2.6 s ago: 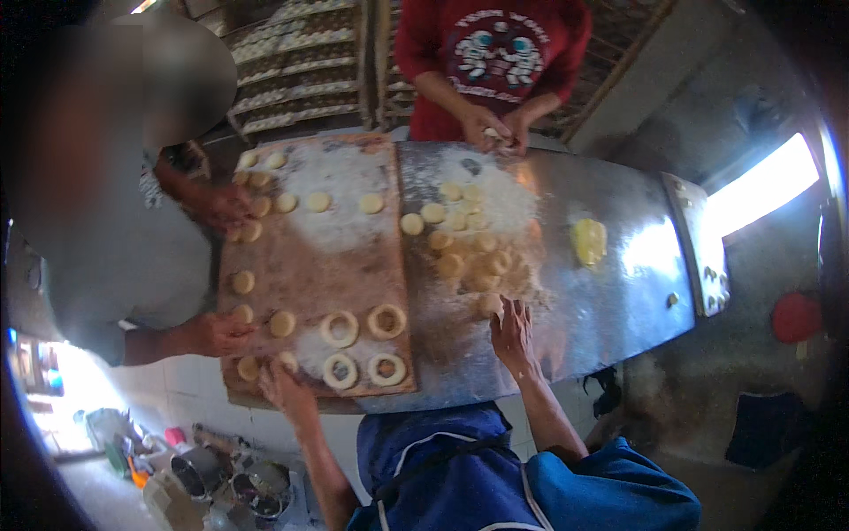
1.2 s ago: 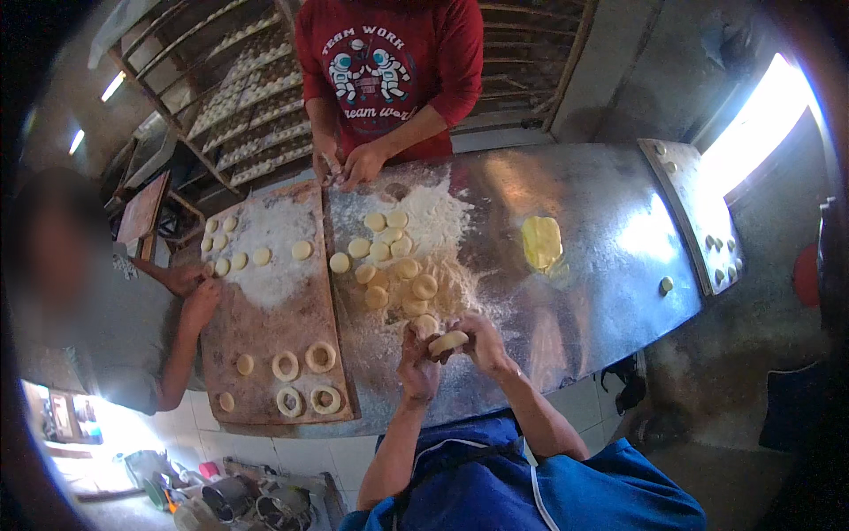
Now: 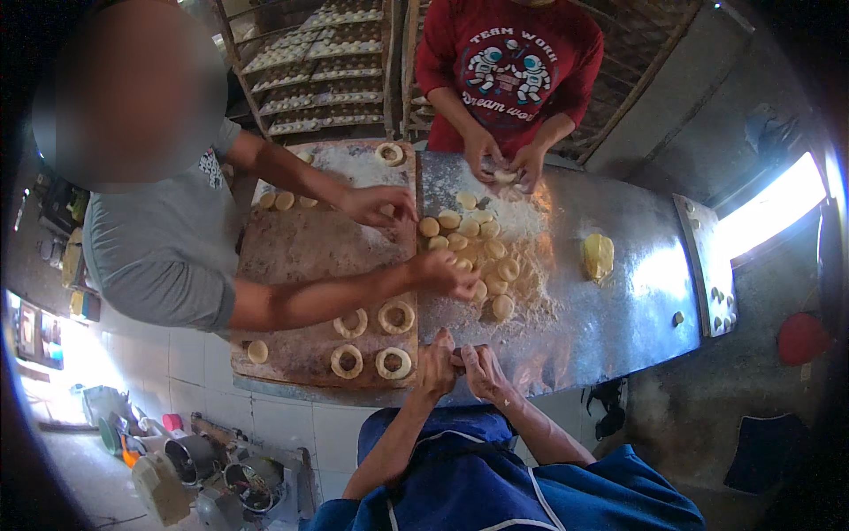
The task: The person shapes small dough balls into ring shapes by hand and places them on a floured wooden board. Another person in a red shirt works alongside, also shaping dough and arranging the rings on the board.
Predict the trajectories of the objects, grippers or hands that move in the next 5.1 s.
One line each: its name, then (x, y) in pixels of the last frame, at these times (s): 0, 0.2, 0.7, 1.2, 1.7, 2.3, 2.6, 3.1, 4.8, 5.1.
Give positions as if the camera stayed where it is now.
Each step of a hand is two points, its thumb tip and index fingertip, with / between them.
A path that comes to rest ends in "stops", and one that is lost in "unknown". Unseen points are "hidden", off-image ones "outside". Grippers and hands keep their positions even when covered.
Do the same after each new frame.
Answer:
dough piece: (458, 356) (440, 361) (416, 358) (418, 350) (417, 335) (391, 283) (397, 279) stops
dough piece: (503, 308) (503, 308) (503, 308) (503, 308) (503, 308) (502, 305) (492, 301) (502, 318) (413, 370) (374, 303)
left hand: (451, 343)/(449, 353) (438, 345)/(434, 354) (415, 351)/(413, 347) (410, 341)/(405, 330) (402, 321)/(405, 326) (397, 278)/(390, 272) (487, 292)/(483, 290) (497, 313)/(494, 309) (425, 348)/(421, 337) (358, 294)/(353, 286)
right hand: (464, 347)/(452, 362) (449, 348)/(440, 362) (423, 346)/(421, 363) (424, 339)/(424, 360) (425, 315)/(411, 328) (498, 312)/(504, 293) (501, 312)/(507, 299) (513, 313)/(515, 298) (420, 368)/(410, 348) (373, 315)/(379, 284)

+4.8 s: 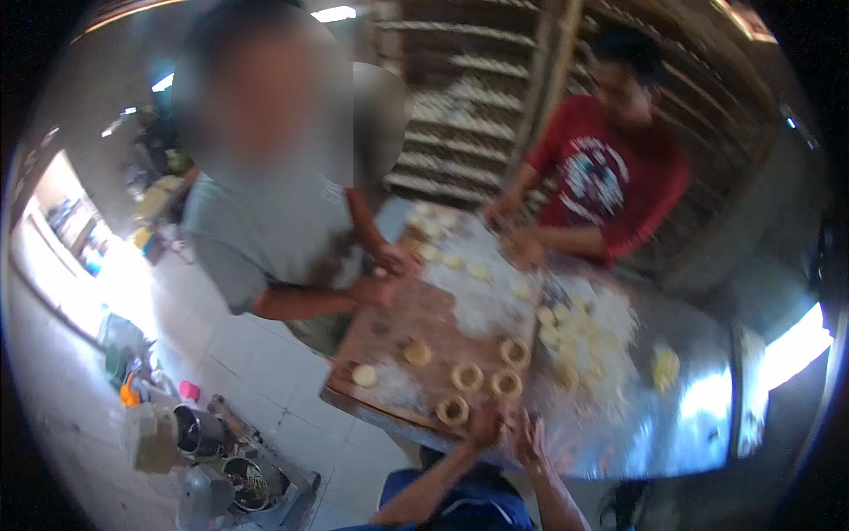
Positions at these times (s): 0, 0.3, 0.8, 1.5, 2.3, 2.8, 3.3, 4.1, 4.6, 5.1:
dough piece: (508, 427) (506, 360) (491, 341) stops
dough piece: (566, 377) (566, 377) (587, 382) (585, 395) (590, 392) (548, 404) (492, 409) (399, 388) (419, 392) (420, 391)
dough piece: (418, 353) (418, 353) (418, 353) (418, 353) (418, 353) (418, 353) (418, 353) (418, 353) (465, 364) (592, 410)
left hand: (515, 414)/(515, 404) (487, 350)/(481, 342) (492, 336)/(485, 324) (581, 397)/(577, 385) (585, 383)/(583, 386) (547, 392)/(545, 393) (472, 395)/(484, 395) (416, 383)/(404, 372) (420, 390)/(416, 385) (589, 409)/(585, 402)
right hand: (519, 427)/(520, 407) (502, 371)/(513, 348) (581, 384)/(590, 377) (590, 398)/(602, 375) (607, 382)/(592, 381) (559, 395)/(555, 392) (494, 416)/(499, 392) (443, 368)/(444, 344) (457, 371)/(454, 348) (595, 414)/(602, 407)

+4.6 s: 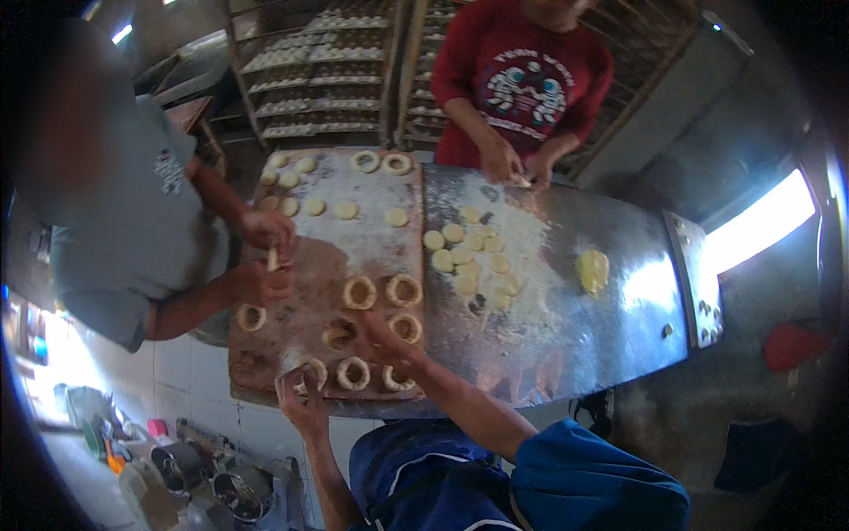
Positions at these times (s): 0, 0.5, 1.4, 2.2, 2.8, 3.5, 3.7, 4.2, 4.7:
dough piece: (340, 333) (512, 335) (512, 329) (431, 309) (401, 259) stops
dough piece: hidden (502, 299) (502, 299) (502, 299) (504, 299) (505, 300) (517, 302) (525, 322) (501, 318)
left hand: (309, 374)/(303, 370) (507, 338)/(500, 331) (515, 333)/(506, 331) (424, 302)/(420, 306) (395, 241)/(386, 238) (502, 308)/(497, 305) (514, 311)/(507, 307) (504, 312)/(507, 296) (491, 315)/(484, 319)
right hand: (335, 343)/(322, 319) (518, 338)/(524, 328) (524, 326)/(509, 338) (437, 305)/(440, 323) (461, 279)/(469, 263) (505, 312)/(518, 293) (524, 314)/(541, 284) (537, 313)/(525, 309) (502, 308)/(490, 321)

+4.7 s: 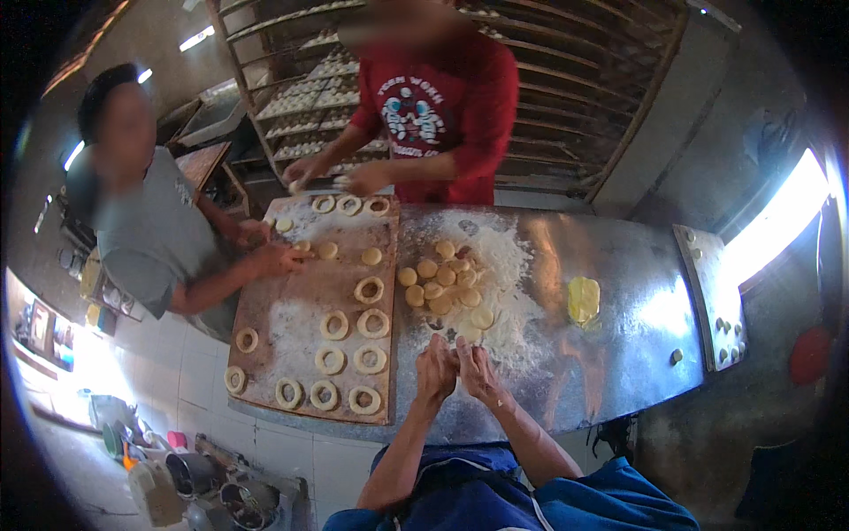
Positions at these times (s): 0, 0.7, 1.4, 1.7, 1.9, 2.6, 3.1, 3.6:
dough piece: (452, 350) (309, 385) (287, 357) (291, 357) (294, 357) (307, 357) hidden hidden
dough piece: (482, 317) (482, 317) (482, 317) (476, 341) (474, 350) (486, 368) (474, 374) (460, 393)
left hand: (447, 348)/(444, 352) (308, 368)/(315, 376) (290, 357)/(280, 349) (404, 394)/(403, 388) (468, 379)/(464, 374) (491, 362)/(490, 355) (475, 366)/(473, 369) (450, 381)/(445, 381)
right hand: (457, 340)/(452, 354) (319, 371)/(328, 382) (458, 355)/(468, 344) (468, 339)/(479, 336) (480, 353)/(484, 347) (510, 352)/(498, 345) (492, 357)/(475, 373) (458, 381)/(455, 396)

